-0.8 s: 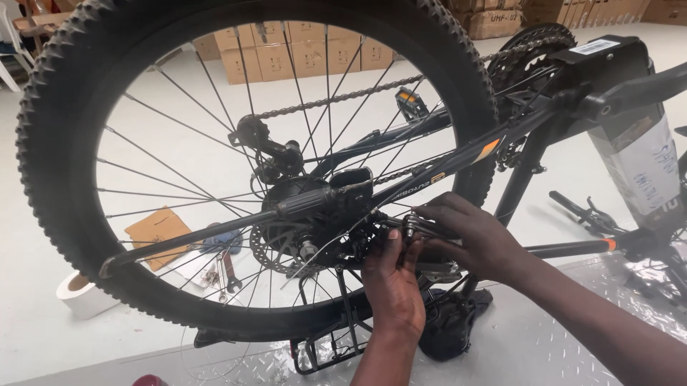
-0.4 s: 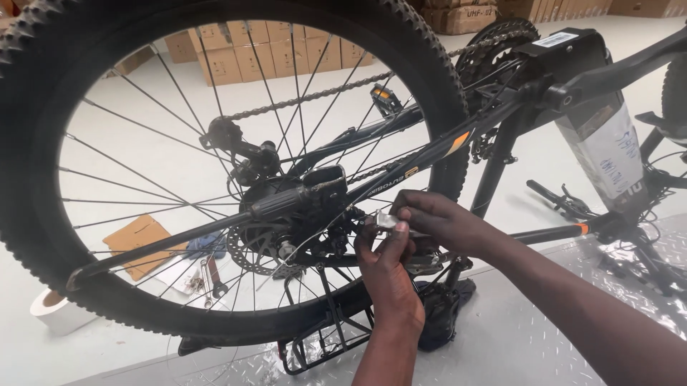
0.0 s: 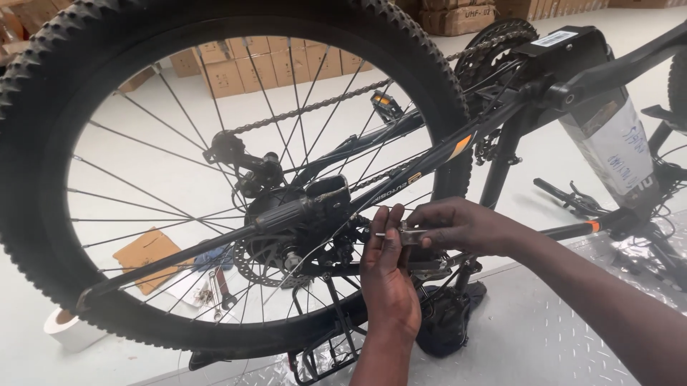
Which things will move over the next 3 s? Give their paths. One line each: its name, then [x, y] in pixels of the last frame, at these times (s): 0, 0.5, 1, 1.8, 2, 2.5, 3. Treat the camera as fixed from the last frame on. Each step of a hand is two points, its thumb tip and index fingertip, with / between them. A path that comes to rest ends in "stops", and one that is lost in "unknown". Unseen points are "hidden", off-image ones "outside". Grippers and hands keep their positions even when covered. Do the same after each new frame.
small metal ratchet wrench: [411, 233] [397, 220] [398, 225] [390, 228] [381, 228] [385, 227] [389, 228]
left hand: [394, 229]/[384, 209] [386, 215]/[380, 195] [389, 215]/[385, 199] [380, 222]/[372, 215] [390, 228]/[379, 215] [282, 301]/[267, 295] [244, 273]/[231, 262]
right hand: [418, 244]/[410, 239] [395, 232]/[384, 206] [397, 228]/[382, 210] [395, 231]/[385, 226] [392, 219]/[384, 226] [392, 239]/[396, 226] [392, 240]/[397, 227]

